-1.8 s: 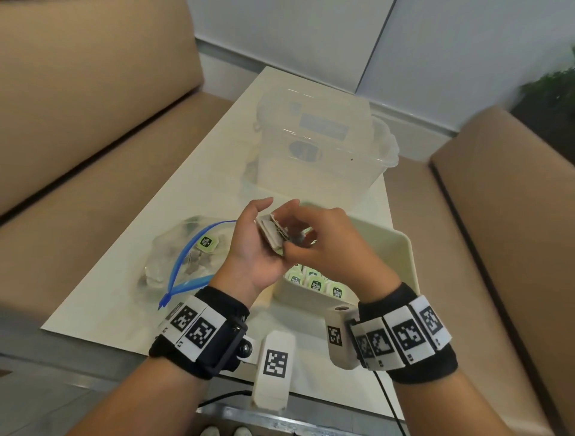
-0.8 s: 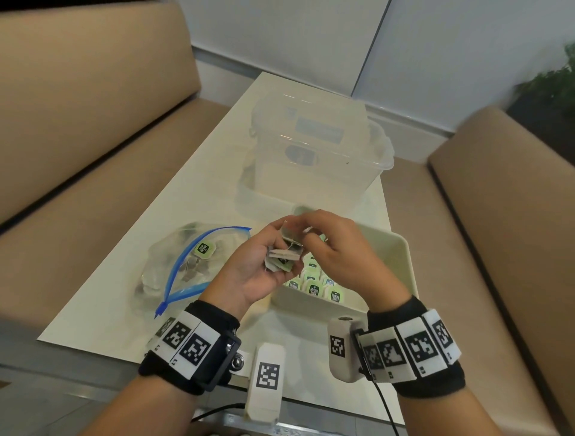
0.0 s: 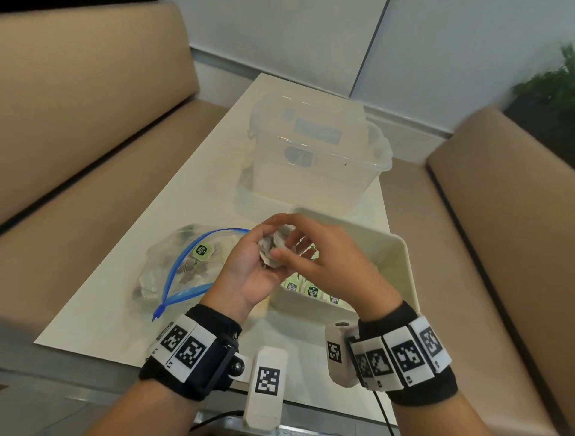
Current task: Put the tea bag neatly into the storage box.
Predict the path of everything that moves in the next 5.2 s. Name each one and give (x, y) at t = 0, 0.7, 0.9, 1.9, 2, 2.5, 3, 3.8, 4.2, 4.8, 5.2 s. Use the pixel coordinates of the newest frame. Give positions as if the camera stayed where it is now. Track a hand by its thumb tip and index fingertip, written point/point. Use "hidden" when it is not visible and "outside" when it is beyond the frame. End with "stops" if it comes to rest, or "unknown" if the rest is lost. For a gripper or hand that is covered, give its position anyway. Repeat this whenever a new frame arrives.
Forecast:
bunch of green-tagged tea bags: (274, 247) (285, 258) (284, 260) (286, 260) (280, 255) (261, 249) (262, 247) (268, 254) (272, 256) (295, 252) (295, 219)
green-tagged tea bag: hidden hidden hidden (340, 225) (350, 229) (352, 285) (347, 277) (348, 272) stops
green-tagged tea bag: hidden hidden hidden hidden hidden hidden hidden (282, 230) (292, 205) (332, 200) (330, 201)
left hand: (285, 226)/(294, 214) (292, 228)/(303, 222) (295, 229)/(308, 233) (295, 234)/(309, 227) (294, 229)/(302, 224) (265, 232)/(277, 216) (263, 231)/(277, 215) (271, 227)/(287, 221) (275, 230)/(294, 226) (310, 212)/(323, 218) (331, 218)/(329, 209)
right hand: (271, 253)/(270, 225) (300, 248)/(288, 252) (289, 255)/(289, 247) (337, 223)/(334, 207) (352, 225)/(344, 221) (359, 281)/(357, 277) (352, 270)/(359, 265) (276, 250)/(284, 228) (304, 202)/(300, 199) (328, 191)/(337, 194) (321, 193)/(327, 197)

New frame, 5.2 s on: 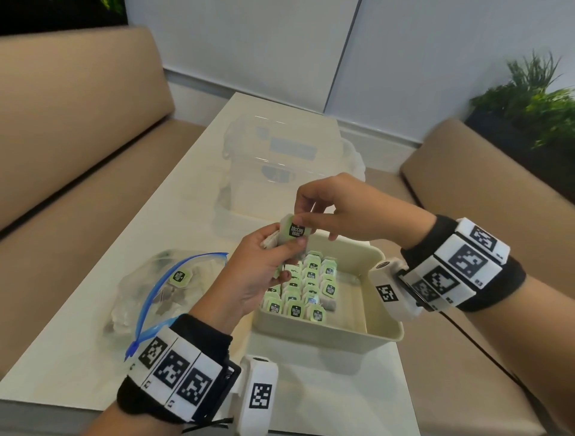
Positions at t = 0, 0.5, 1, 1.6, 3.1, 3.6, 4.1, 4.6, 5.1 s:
bunch of green-tagged tea bags: (270, 241) (260, 277) (236, 273) (244, 270) (250, 248) (250, 245) (239, 260) (244, 257) (246, 252)
green-tagged tea bag: (294, 231) (318, 243) (332, 300) (327, 293) (327, 293) (327, 293) (327, 293) hidden hidden
green-tagged tea bag: hidden hidden hidden hidden (271, 225) (285, 218) (345, 309) (329, 300) (326, 301)
left hand: (306, 238)/(303, 229) (277, 240)/(282, 240) (242, 245)/(262, 245) (244, 245)/(270, 240) (278, 243)/(272, 220) (281, 236)/(278, 219) (244, 235)/(253, 228) (244, 234)/(265, 231) (240, 229)/(255, 229)
right hand: (294, 214)/(301, 218) (318, 229)/(321, 231) (342, 292)/(337, 291) (322, 276)/(333, 268) (269, 213)/(270, 206) (290, 207)/(282, 202) (343, 300)/(338, 295) (329, 294)/(330, 287) (244, 270)/(253, 254)

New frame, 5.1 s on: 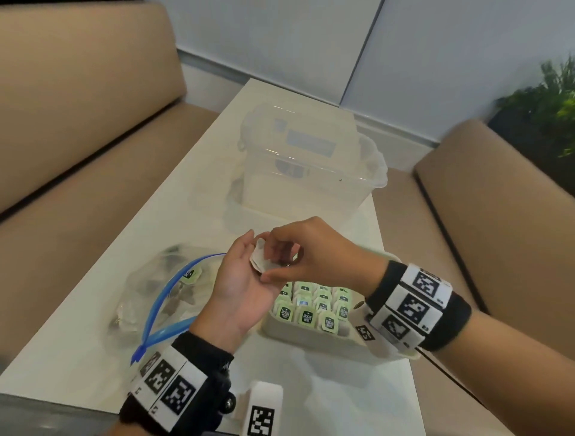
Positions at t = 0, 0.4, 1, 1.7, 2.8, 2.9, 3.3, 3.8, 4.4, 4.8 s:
green-tagged tea bag: hidden (284, 233) (297, 232) (364, 308) (348, 322) (348, 322) (348, 322) (348, 322) hidden hidden
green-tagged tea bag: hidden (261, 270) (277, 276) (252, 266) (258, 247) (261, 248) (298, 228) (360, 287) (349, 327) (349, 328)
left hand: (257, 231)/(274, 233) (283, 246)/(281, 223) (304, 242)/(305, 231) (259, 230)/(271, 228) (236, 220)/(256, 235) (239, 221)/(260, 233) (304, 246)/(304, 229) (259, 228)/(265, 222) (231, 238)/(241, 233) (206, 218)/(217, 211)
right hand: (261, 277)/(270, 260) (289, 220)/(297, 223) (300, 212)/(287, 204) (361, 297)/(356, 290) (262, 271)/(276, 251) (263, 264)/(269, 248) (300, 218)/(299, 211) (357, 279)/(350, 272) (356, 324)/(350, 316) (334, 298)/(343, 288)

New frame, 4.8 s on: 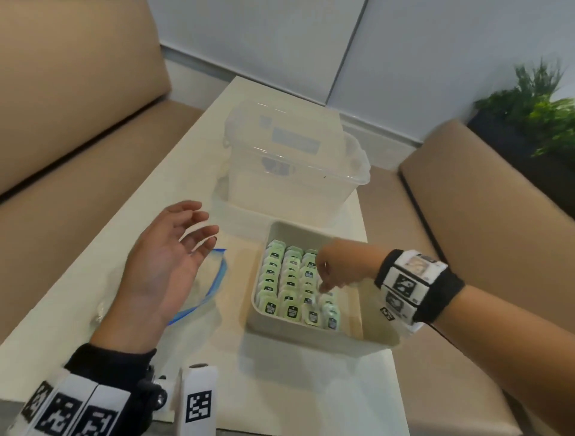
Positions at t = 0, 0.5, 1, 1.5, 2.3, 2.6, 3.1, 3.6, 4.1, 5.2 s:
clear bag with blue zipper: (193, 288) (153, 295) (162, 296) (159, 305) (147, 308) (146, 309) (149, 293) (135, 311) stops
bunch of green-tagged tea bags: hidden hidden hidden hidden (154, 304) (157, 308) (184, 281) (212, 237) (192, 260) (212, 287)
left hand: (186, 213)/(198, 206) (99, 264)/(110, 247) (116, 297)/(116, 276) (101, 299)/(110, 290) (93, 302)/(103, 288) (92, 300)/(102, 288) (94, 297)/(104, 285) (93, 228)/(130, 225) (191, 240)/(221, 227) (201, 255)/(232, 246)
right hand: (317, 291)/(326, 282) (159, 289)/(165, 281) (150, 288)/(147, 269) (129, 301)/(135, 308) (151, 317)/(151, 312) (163, 317)/(148, 317) (182, 285)/(172, 277) (216, 238)/(206, 220) (198, 282)/(178, 246) (245, 270)/(254, 256)

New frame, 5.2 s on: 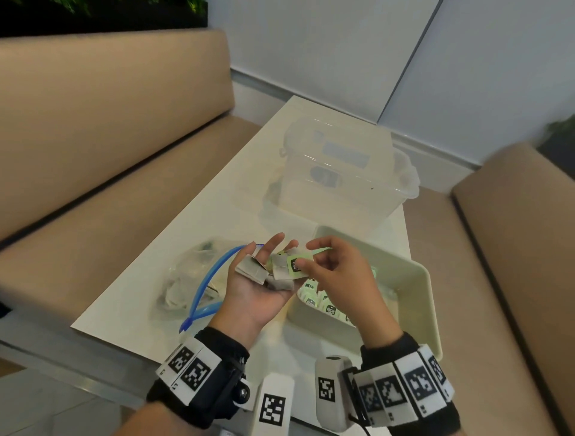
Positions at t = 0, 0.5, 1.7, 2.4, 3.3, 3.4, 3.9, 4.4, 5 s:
bunch of green-tagged tea bags: (266, 271) (280, 274) (267, 260) (292, 259) (324, 268) (326, 270) (327, 278) (322, 270) (305, 261)
green-tagged tea bag: (295, 264) (333, 237) (371, 329) stops
green-tagged tea bag: hidden hidden hidden hidden (333, 230) (336, 233) (336, 239) (361, 217) (394, 198)
left hand: (260, 243)/(287, 238) (276, 246)/(300, 246) (263, 235)/(287, 231) (287, 231)/(314, 229) (335, 233)/(344, 240) (334, 229)/(348, 241) (342, 258)/(347, 259) (344, 246)/(350, 247) (322, 240)/(330, 234)
right hand: (297, 259)/(306, 248) (334, 229)/(337, 229) (376, 319)/(369, 315) (343, 260)/(342, 246) (345, 238)/(351, 230) (348, 248)/(344, 243) (338, 234)/(337, 229) (358, 210)/(355, 208) (395, 188)/(399, 187)

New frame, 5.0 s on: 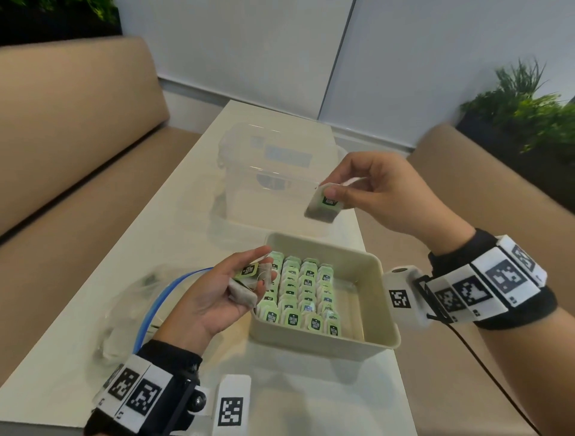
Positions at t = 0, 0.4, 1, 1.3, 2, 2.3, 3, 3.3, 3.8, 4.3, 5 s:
bunch of green-tagged tea bags: (248, 282) (241, 283) (238, 282) (241, 279) (260, 282) (259, 281) (285, 282) (287, 286) (251, 286) (232, 280) (236, 268)
green-tagged tea bag: (325, 203) (335, 237) (344, 289) (340, 285) hidden hidden (342, 283) (342, 283) (342, 283) (342, 283) hidden
green-tagged tea bag: hidden hidden hidden hidden (264, 270) (271, 258) (296, 233) (300, 233) (336, 259) (348, 297) (342, 287)
left hand: (258, 260)/(273, 247) (250, 264)/(266, 246) (241, 261)/(259, 248) (243, 257)/(262, 245) (261, 257)/(278, 244) (263, 244)/(290, 240) (315, 249)/(309, 232) (316, 253)/(313, 236) (274, 252)/(271, 240) (246, 249)/(254, 241) (227, 239)/(251, 237)
right hand: (325, 192)/(329, 191) (336, 234)/(339, 228) (358, 285)/(350, 282) (351, 276)/(357, 282) (271, 260)/(255, 251) (273, 253)/(268, 253) (304, 214)/(297, 211) (307, 215)/(297, 214) (345, 243)/(340, 246) (358, 284)/(356, 282) (336, 259)/(340, 260)

